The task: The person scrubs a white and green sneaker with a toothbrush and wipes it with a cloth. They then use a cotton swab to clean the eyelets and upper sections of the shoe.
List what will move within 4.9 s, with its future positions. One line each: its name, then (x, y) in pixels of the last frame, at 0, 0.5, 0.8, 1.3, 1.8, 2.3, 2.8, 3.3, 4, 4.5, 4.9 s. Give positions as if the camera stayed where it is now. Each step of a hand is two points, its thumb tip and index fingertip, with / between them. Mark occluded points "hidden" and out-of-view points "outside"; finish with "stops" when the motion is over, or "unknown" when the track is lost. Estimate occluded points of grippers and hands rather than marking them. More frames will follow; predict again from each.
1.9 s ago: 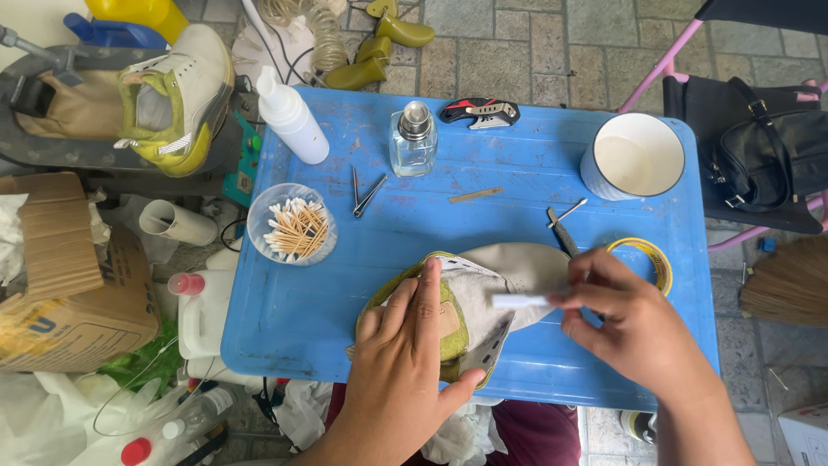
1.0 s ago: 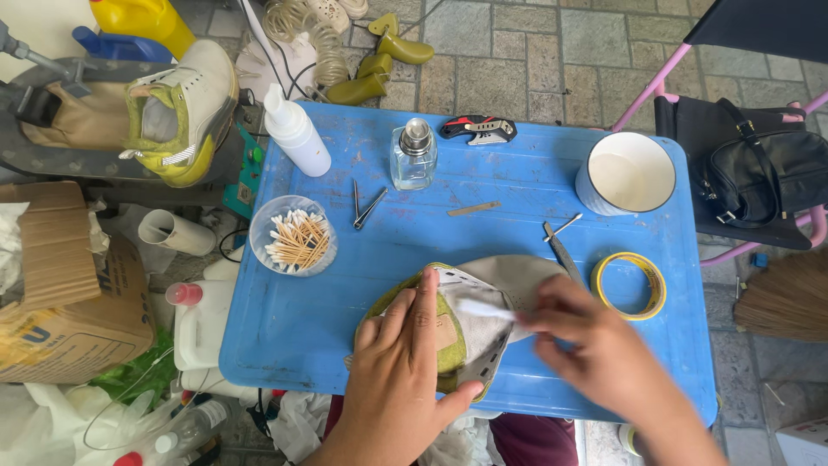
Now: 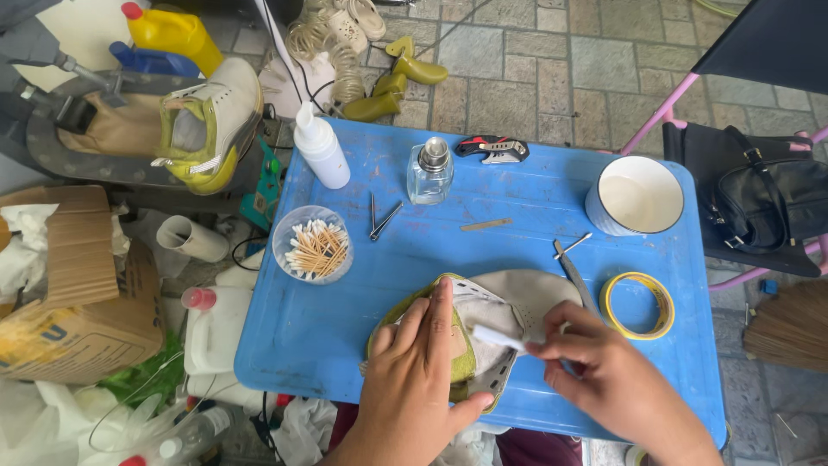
white and green sneaker: (476, 330) (475, 336) (471, 341) (473, 333) (473, 339) (480, 343) (489, 346) (485, 346) (469, 350) (462, 360) (463, 348)
white toothbrush: (512, 342) (496, 320) (498, 321) (530, 330) (509, 357) (601, 307) (651, 333) stops
white cloth: hidden hidden hidden hidden hidden hidden hidden hidden (563, 339) (462, 332) (477, 331)
left hand: (488, 404)/(438, 285) (487, 407)/(439, 285) (486, 406)/(439, 288) (485, 401)/(438, 287) (486, 409)/(435, 291) (474, 407)/(433, 291) (487, 411)/(427, 306) (481, 397)/(424, 303) (478, 409)/(424, 299) (486, 406)/(424, 287) (483, 403)/(427, 286)
right hand: (537, 369)/(521, 347) (535, 356)/(523, 336) (540, 356)/(533, 341) (550, 367)/(531, 348) (546, 352)/(533, 340) (620, 328)/(620, 312) (619, 386)/(632, 367) (606, 401)/(620, 375) (581, 375)/(594, 318) (493, 357)/(465, 312) (505, 348)/(478, 315)

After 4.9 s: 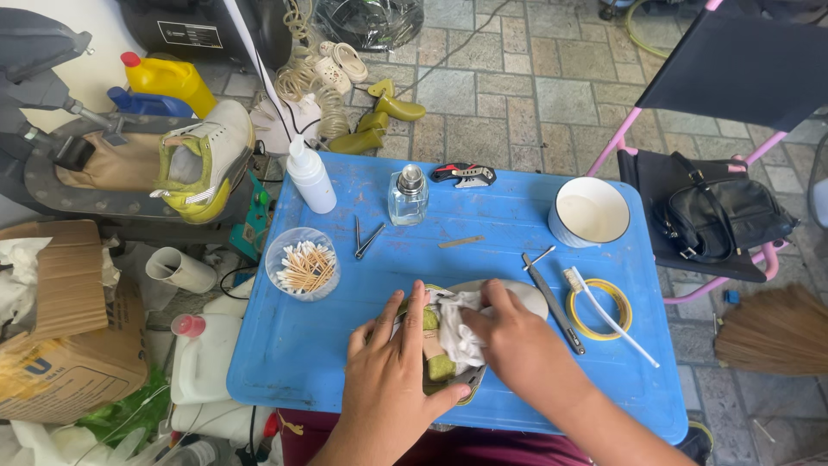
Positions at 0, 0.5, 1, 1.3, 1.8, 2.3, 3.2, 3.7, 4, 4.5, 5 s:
white and green sneaker: (446, 339) (446, 344) (445, 337) (448, 326) (443, 331) (443, 336) (444, 337) (470, 328) (470, 328) (443, 351) (444, 341)
white cloth: (461, 329) (460, 302) (491, 307) (466, 332) (466, 332) (475, 310) (484, 307) (447, 380) (173, 416) hidden hidden
clear tub of cotton swabs: (303, 264) (303, 264) (303, 264) (303, 264) (303, 264) (303, 264) (303, 264) (303, 264) (303, 264) (303, 264) (346, 243)
left hand: (468, 392)/(412, 285) (468, 389)/(418, 285) (468, 389)/(423, 294) (467, 395)/(419, 290) (467, 392)/(418, 287) (469, 389)/(416, 285) (467, 384)/(416, 288) (446, 420)/(439, 353) outside/(136, 409) (260, 335)/(198, 278) (367, 285)/(312, 212)
right hand: (487, 343)/(461, 314) (476, 331)/(438, 310) (496, 357)/(484, 332) (474, 391)/(458, 368) (476, 372)/(463, 352) (484, 341)/(470, 306) (490, 340)/(481, 314) (470, 414)/(478, 372) (526, 343)/(530, 303) (509, 341)/(510, 290) (511, 327)/(518, 294)

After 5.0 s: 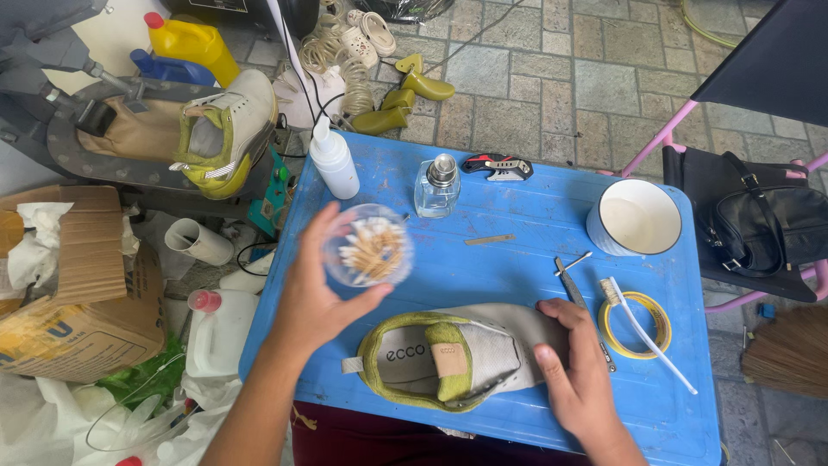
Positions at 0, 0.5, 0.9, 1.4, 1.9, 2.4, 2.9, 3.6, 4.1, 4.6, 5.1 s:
clear tub of cotton swabs: (369, 247) (417, 242) (407, 240) (416, 262) stops
wooden cotton swab: hidden hidden hidden hidden hidden hidden (486, 237) (532, 242) (538, 228) stops
glass bottle with metal pump cap: (437, 188) (437, 188) (417, 171) (456, 186) (456, 186) (456, 186) (456, 186) (456, 186) (454, 187) (458, 183) (460, 182)
left hand: (387, 290)/(331, 207) (423, 291)/(387, 201) (420, 286)/(401, 226) (411, 253)/(413, 249) (405, 239)/(406, 239) (441, 242)/(432, 232) (481, 249)/(471, 240) (459, 187)/(451, 148) (459, 185)/(458, 160) stops
right hand: (540, 343)/(549, 307) (445, 223)/(444, 146) (422, 210)/(416, 152) (519, 266)/(524, 238) (528, 270)/(528, 260) (508, 270)/(507, 255) (495, 248)/(492, 241) (553, 240)/(553, 242) (566, 229)/(563, 230) (561, 230)/(558, 232) (554, 229)/(554, 231)

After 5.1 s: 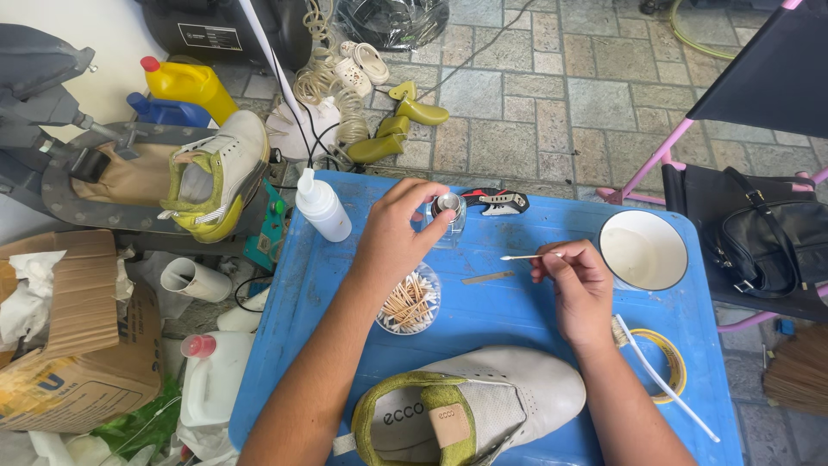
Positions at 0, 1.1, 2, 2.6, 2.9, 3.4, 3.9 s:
clear tub of cotton swabs: (408, 300) (408, 300) (408, 300) (408, 300) (408, 300) (413, 295) (403, 270)
wooden cotton swab: (528, 256) (523, 258) (523, 257) (519, 257) (516, 252) (482, 203) (482, 198)
left hand: (451, 214)/(449, 191) (452, 213)/(448, 191) (455, 213)/(447, 191) (452, 214)/(444, 190) (452, 212)/(443, 188) (443, 305)/(413, 236) (429, 311)/(410, 225)
right hand: (552, 258)/(551, 260) (541, 260)/(544, 261) (540, 259)/(544, 261) (538, 261)/(540, 262) (536, 257)/(538, 255) (494, 210)/(502, 207) (492, 204)/(498, 203)

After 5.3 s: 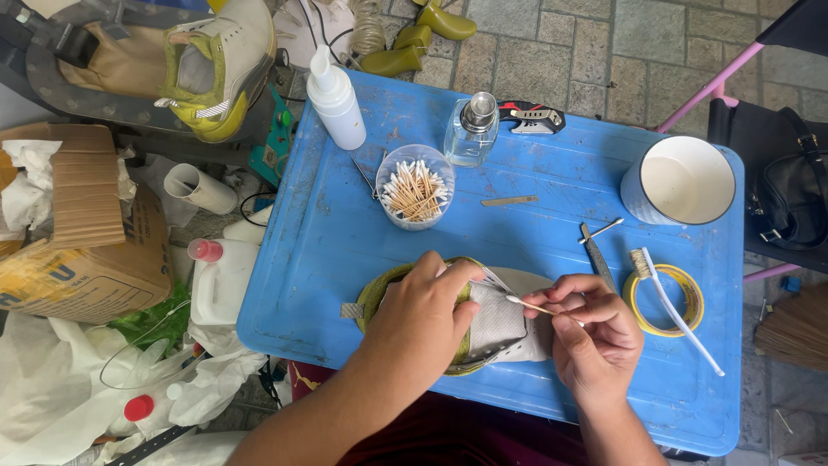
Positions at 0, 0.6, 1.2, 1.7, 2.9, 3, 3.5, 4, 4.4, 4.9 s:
white and green sneaker: (472, 320) (477, 318) (482, 316) (479, 318) (471, 319) (472, 320) (471, 319) (477, 321) (490, 336) (512, 343)
wooden cotton swab: (537, 307) (550, 268) (541, 264) (540, 248) (498, 242) (496, 242) (501, 252) (496, 266) (558, 272) (592, 304)
left hand: (477, 311)/(472, 278) (477, 302)/(468, 265) (474, 256)/(465, 257) (480, 249)/(473, 256) (474, 246)/(456, 262) (474, 246)/(456, 262) (476, 245)/(453, 264) (477, 246)/(462, 262) (497, 267)/(484, 277) (556, 278)/(536, 275)
right hand: (562, 319)/(569, 320) (573, 282)/(558, 289) (552, 265)/(564, 275) (542, 249)/(552, 243) (513, 234)/(500, 239) (510, 234)/(498, 239) (512, 244)/(499, 247) (511, 276)/(506, 267) (569, 275)/(567, 272) (598, 317)/(592, 309)

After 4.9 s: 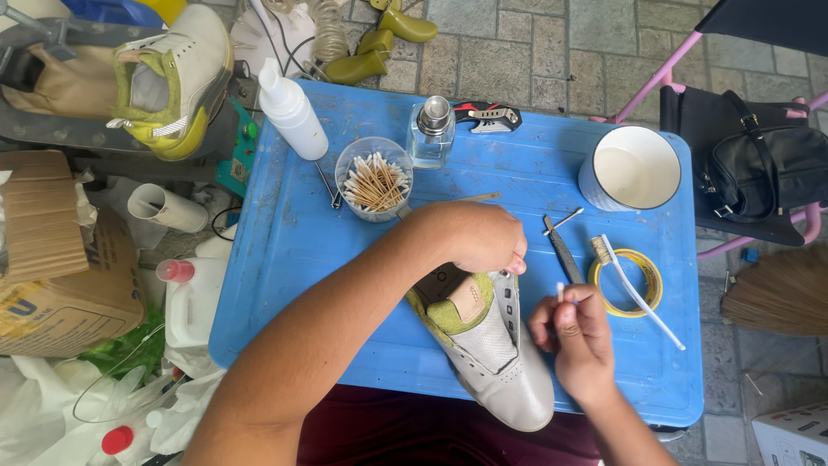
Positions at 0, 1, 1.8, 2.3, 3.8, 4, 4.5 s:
wooden cotton swab: (560, 295) (535, 283) (530, 279) (529, 277) (471, 101) (479, 103) (560, 268)
left hand: (524, 273)/(506, 271) (520, 271)/(498, 266) (522, 270)/(497, 264) (521, 269)/(499, 265) (525, 269)/(506, 264) (525, 271)/(506, 266) (522, 273)/(530, 273)
right hand: (567, 307)/(561, 300) (541, 295)/(537, 278) (542, 292)/(537, 274) (540, 289)/(536, 274) (469, 108)/(476, 102) (483, 109)/(489, 105) (569, 282)/(565, 271)

